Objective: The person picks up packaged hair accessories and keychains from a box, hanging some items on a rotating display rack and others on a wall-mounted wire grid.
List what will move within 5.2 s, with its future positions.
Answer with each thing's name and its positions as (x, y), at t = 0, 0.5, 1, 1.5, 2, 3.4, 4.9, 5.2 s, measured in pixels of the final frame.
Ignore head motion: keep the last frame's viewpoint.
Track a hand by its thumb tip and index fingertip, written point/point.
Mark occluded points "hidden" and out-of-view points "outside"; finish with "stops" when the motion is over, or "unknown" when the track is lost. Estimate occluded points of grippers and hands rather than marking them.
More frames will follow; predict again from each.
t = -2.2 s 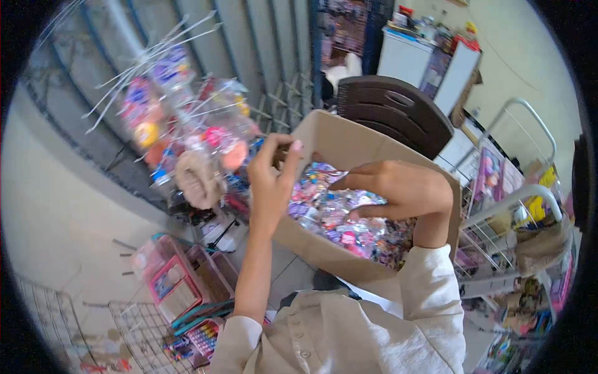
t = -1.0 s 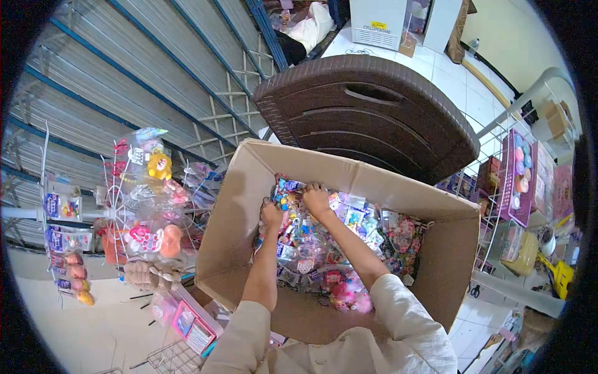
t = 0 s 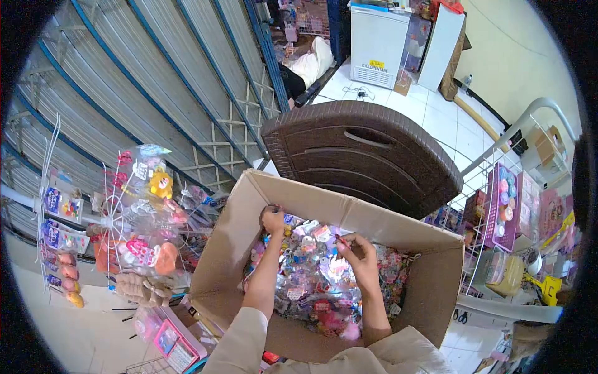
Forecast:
dark red braided loop keychain: (275, 209) (237, 258) (159, 360) outside hidden hidden hidden hidden
red braided keychain with blue bell: (342, 242) (321, 245) (231, 339) outside outside hidden hidden hidden
left hand: (283, 208)/(276, 208) (272, 215)/(272, 218) outside/(141, 370) unknown
right hand: (339, 246)/(339, 244) (314, 260)/(312, 249) outside unknown

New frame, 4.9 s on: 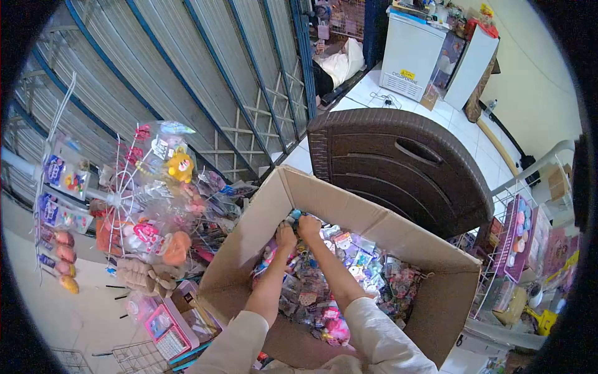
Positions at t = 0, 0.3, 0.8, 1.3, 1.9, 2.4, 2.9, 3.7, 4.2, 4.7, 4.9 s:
black braided keychain with orange bell: hidden (287, 225) (279, 236) (207, 307) hidden hidden hidden hidden hidden hidden hidden
pink loop keychain with yellow bell: hidden hidden (305, 217) (281, 255) outside hidden hidden hidden hidden hidden hidden
left hand: (292, 233)/(285, 221) (288, 229)/(286, 223) (271, 252)/(270, 245) (201, 306)/(201, 294) unknown
right hand: (300, 227)/(302, 225) (298, 222)/(302, 222) (299, 220)/(304, 217) (298, 254)/(293, 246) unknown

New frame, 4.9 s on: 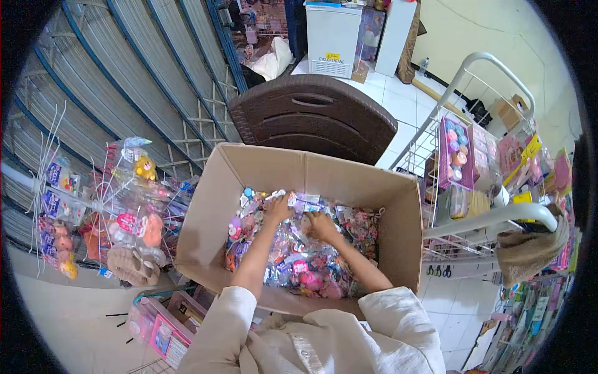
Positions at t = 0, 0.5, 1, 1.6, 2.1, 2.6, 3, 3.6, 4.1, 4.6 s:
bead bracelet packet with dotted card: hidden (314, 226) (324, 196) (266, 176) (80, 271) (60, 319) (61, 319) (58, 278) (65, 229) (64, 248)
small pink hair clip packet with dotted card: (280, 197) (274, 196) (275, 199) (200, 207) (120, 317) (108, 316) (108, 311) (116, 312) (122, 309) (125, 318)
white rotating display rack: (41, 186) (41, 186) (41, 186) (41, 186) (41, 186) (39, 188) (35, 196) (34, 194) (31, 204) (31, 204)
left hand: (293, 210)/(288, 192) (295, 208)/(290, 195) (296, 205)/(288, 199) (189, 205)/(185, 188) (112, 318)/(109, 317) (101, 319)/(100, 318) (100, 313)/(100, 312) (107, 314)/(107, 312) (112, 309)/(112, 308) (115, 319)/(115, 318)
right hand: (308, 234)/(308, 214) (312, 230)/(314, 222) (323, 193)/(326, 190) (279, 163)/(283, 153) (88, 245)/(90, 236) (67, 299)/(43, 271) (70, 302)/(47, 274) (67, 253)/(51, 213) (78, 196)/(85, 191) (78, 217)/(73, 211)

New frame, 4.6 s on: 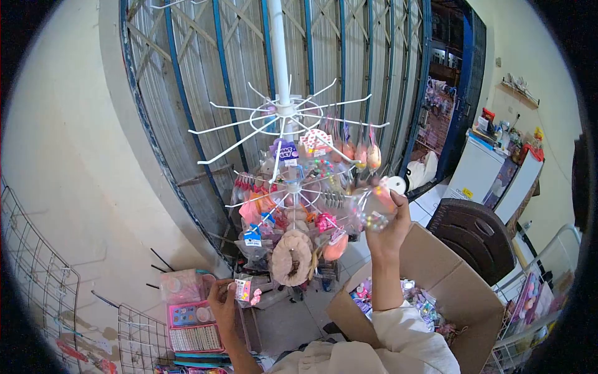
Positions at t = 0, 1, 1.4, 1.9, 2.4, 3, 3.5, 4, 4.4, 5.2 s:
bead bracelet packet with dotted card: (379, 202) (352, 184) (330, 165) (333, 149) stops
small pink hair clip packet with dotted card: (248, 293) (251, 298) (250, 285) (237, 207) (239, 198) (225, 186) (234, 187) hidden hidden hidden
left hand: (233, 285)/(231, 282) (237, 290)/(235, 289) (231, 277)/(227, 273) (213, 192)/(210, 179) (218, 181)/(216, 169) (194, 168)/(197, 159) (216, 171)/(227, 165) (279, 244)/(283, 232) (414, 274)/(414, 268) (381, 293)/(381, 284)
right hand: (391, 194)/(378, 183) (363, 184)/(369, 168) (340, 166)/(345, 149) (344, 151)/(348, 137) (405, 186)/(409, 179) (231, 193)/(233, 185) (237, 194)/(242, 192) (332, 239)/(334, 224) (425, 289)/(425, 287) (407, 294)/(412, 289)

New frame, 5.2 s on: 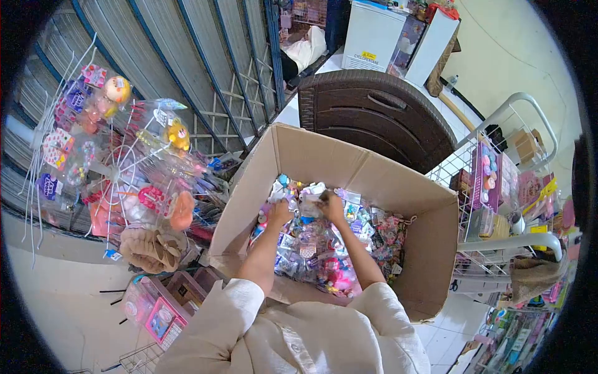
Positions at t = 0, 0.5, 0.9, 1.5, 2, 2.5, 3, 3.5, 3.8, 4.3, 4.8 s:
bead bracelet packet with dotted card: (313, 194) (350, 171) (318, 163) (89, 265) (48, 176) (46, 163) (55, 137) (60, 194) stops
pink hair tie packet with dotted card: hidden (312, 194) (274, 181) (109, 288) (117, 302) (65, 285) (53, 260) (68, 266) (95, 232) (81, 232) (72, 249)
left hand: (289, 213)/(285, 202) (311, 223)/(312, 216) (260, 196)/(256, 167) (106, 315)/(84, 292) (117, 316)/(112, 307) (64, 303)/(54, 299) (49, 280)/(42, 279) (64, 288)/(58, 290) (87, 257)/(65, 255) (71, 254)/(57, 257) (66, 268)/(57, 269)
right hand: (317, 205)/(322, 197) (359, 171)/(364, 167) (334, 153)/(338, 149) (97, 243)/(100, 229) (84, 153)/(74, 145) (80, 160)/(61, 162) (97, 130)/(72, 132) (99, 115)/(74, 105) (87, 181)/(63, 170) (66, 241)/(66, 228) (53, 253)/(59, 248)

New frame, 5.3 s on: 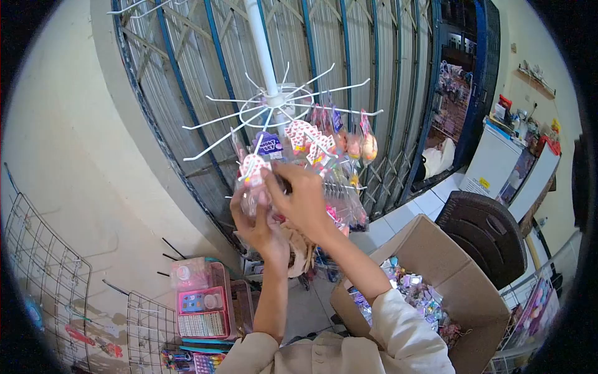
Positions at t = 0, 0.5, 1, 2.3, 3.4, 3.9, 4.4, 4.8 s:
pink hair tie packet with dotted card: (253, 181) (255, 160) (255, 160) (255, 160) (255, 160) hidden hidden hidden
colorful hair accessory packet with purple card: hidden hidden hidden (430, 228) (350, 210) (292, 250) (325, 215) (383, 172)
small accessory packet with blue card: hidden hidden hidden (336, 253) (273, 272) (263, 264) (252, 264) (250, 265)
left hand: (263, 198)/(244, 187) (391, 254)/(393, 238) (390, 299)/(392, 292) (326, 251)/(334, 248) (273, 275)/(271, 260) (264, 265)/(263, 259) (252, 264)/(249, 262) (251, 264)/(249, 263)
right hand: (266, 173)/(273, 177) (408, 263)/(403, 256) (416, 317)/(426, 303) (434, 234)/(440, 216) (352, 204)/(369, 132) (292, 249)/(273, 209) (327, 210)/(340, 141) (386, 151)/(392, 143)

